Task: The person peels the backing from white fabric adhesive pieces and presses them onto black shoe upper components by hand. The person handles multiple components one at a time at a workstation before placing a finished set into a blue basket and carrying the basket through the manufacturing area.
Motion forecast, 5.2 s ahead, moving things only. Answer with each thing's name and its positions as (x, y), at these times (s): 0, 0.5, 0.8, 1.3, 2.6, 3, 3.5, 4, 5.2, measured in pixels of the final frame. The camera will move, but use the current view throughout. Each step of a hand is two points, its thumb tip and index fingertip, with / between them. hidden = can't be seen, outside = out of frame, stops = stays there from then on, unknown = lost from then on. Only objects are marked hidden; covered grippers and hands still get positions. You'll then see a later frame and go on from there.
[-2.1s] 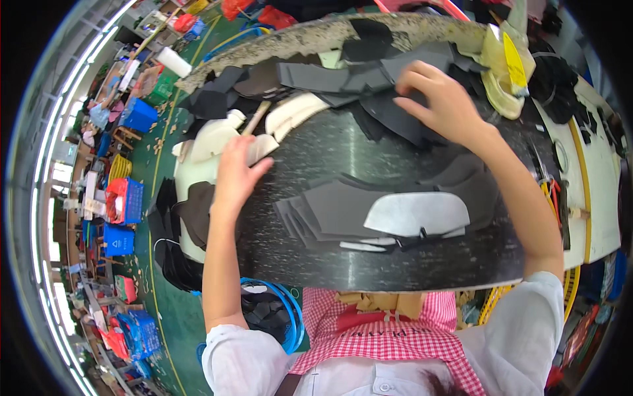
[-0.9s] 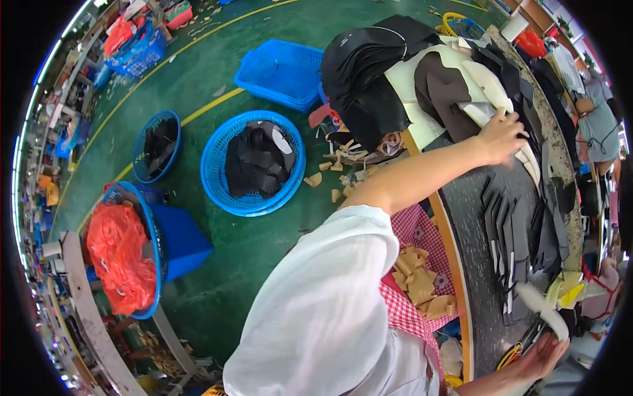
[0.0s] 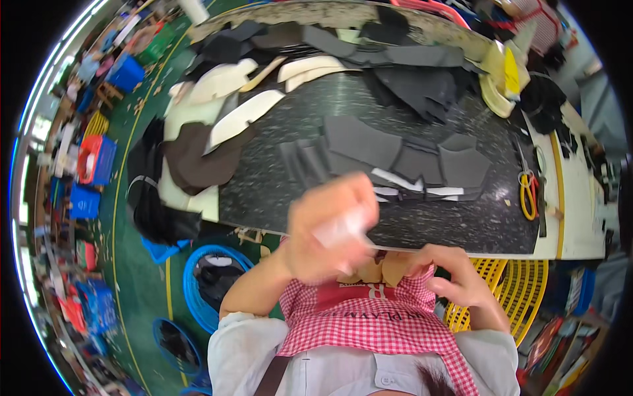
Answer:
white adhesive fabric piece: (341, 230) (416, 168) (410, 169) (411, 170) hidden hidden hidden hidden hidden
white adhesive fabric piece: (243, 117) (243, 117) (243, 117) (256, 107) (373, 207) (373, 219) (359, 265) (333, 198) (416, 167)
dark gray shoe upper: (381, 53) (381, 53) (381, 53) (381, 53) (408, 152) stops
left hand: (366, 272)/(358, 241) (387, 163)/(390, 124) (386, 159)/(394, 132) (263, 118)/(255, 106) (375, 237)/(375, 224) (393, 254)/(377, 229) (387, 278)/(366, 253) (242, 283)/(303, 180) (351, 145)/(345, 138)
right hand: (414, 291)/(411, 272) (442, 179)/(451, 183) (435, 177)/(449, 182) (402, 76)/(403, 58) (406, 253)/(414, 255) (410, 271)/(417, 267) (368, 257)/(372, 255) (385, 291)/(396, 284) (422, 71)/(410, 51)

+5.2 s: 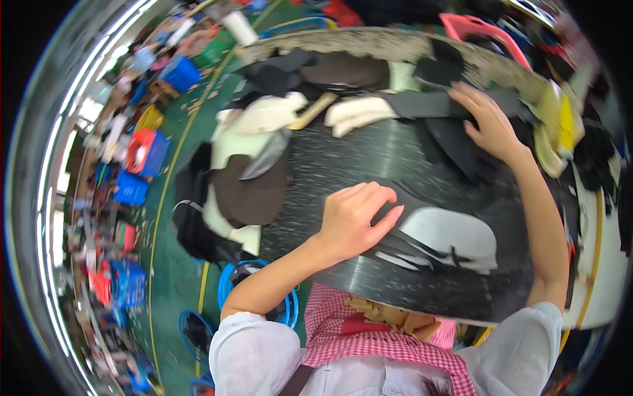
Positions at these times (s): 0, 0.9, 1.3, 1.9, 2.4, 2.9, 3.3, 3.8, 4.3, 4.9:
white adhesive fabric piece: hidden (354, 215) (402, 329) (369, 272) (359, 301) (353, 293) (428, 313) (458, 231) (466, 207) hidden
dark gray shoe upper: (453, 103) (449, 220) (449, 220) (449, 220) (449, 220) (449, 220) (449, 220) (449, 220) (449, 203) hidden
stack of dark shoe uppers: (425, 247) (425, 247) (425, 247) (425, 247) (425, 247) (425, 247) (425, 247) (425, 247) (447, 233) (180, 264)
yellow-handled scissors: (561, 250) (561, 250) (561, 250) (561, 250) (561, 250) (561, 250) (561, 250) (561, 250) (560, 249) (563, 224)
left hand: (389, 204)/(385, 197) (361, 234)/(378, 223) (397, 346)/(399, 316) (332, 262)/(357, 265) (315, 311)/(339, 298) (295, 313)/(344, 272) (418, 326)/(443, 284) (430, 223)/(440, 207) (398, 254)/(443, 207) (196, 263)/(177, 250)
right hand: (471, 119)/(460, 96) (417, 276)/(409, 272) (402, 332)/(410, 336) (424, 340)/(432, 337) (388, 307)/(392, 306) (391, 322)/(388, 289) (436, 329)/(448, 321) (480, 238)/(491, 241) (557, 266)/(567, 248) (567, 224)/(569, 204)

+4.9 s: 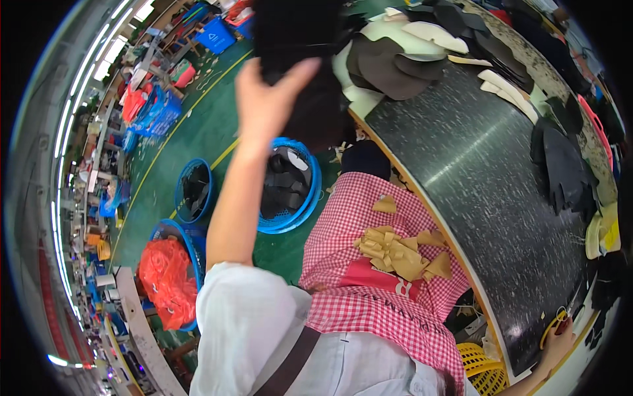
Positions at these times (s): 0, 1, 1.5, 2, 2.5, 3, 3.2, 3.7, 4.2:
yellow-handled scissors: (557, 325) (456, 70) (333, 40) (296, 146) (314, 137) (247, 99) (216, 107) (202, 145) (196, 160)
tied bundle of black pieces: (312, 55) (312, 55) (309, 60) (282, 219) (298, 228) (230, 200) (211, 196) (214, 210) (222, 212)
round blue basket with black pieces: (279, 185) (279, 185) (279, 185) (279, 185) (292, 194) (228, 167) (208, 170) (206, 194) (212, 195)
left hand: (317, 70)/(297, 54) (308, 55)/(298, 50) (300, 90)/(292, 79) (278, 211)/(281, 224) (286, 245)/(284, 247) (220, 224)/(220, 226) (204, 220)/(204, 222) (210, 228)/(211, 231) (209, 240)/(216, 238)
right hand: (557, 330)/(569, 316) (462, 74)/(465, 74) (351, 59)/(357, 46) (313, 154)/(316, 150) (325, 143)/(327, 137) (255, 105)/(260, 103) (220, 111)/(224, 113) (206, 149)/(211, 149) (204, 164)/(206, 169)

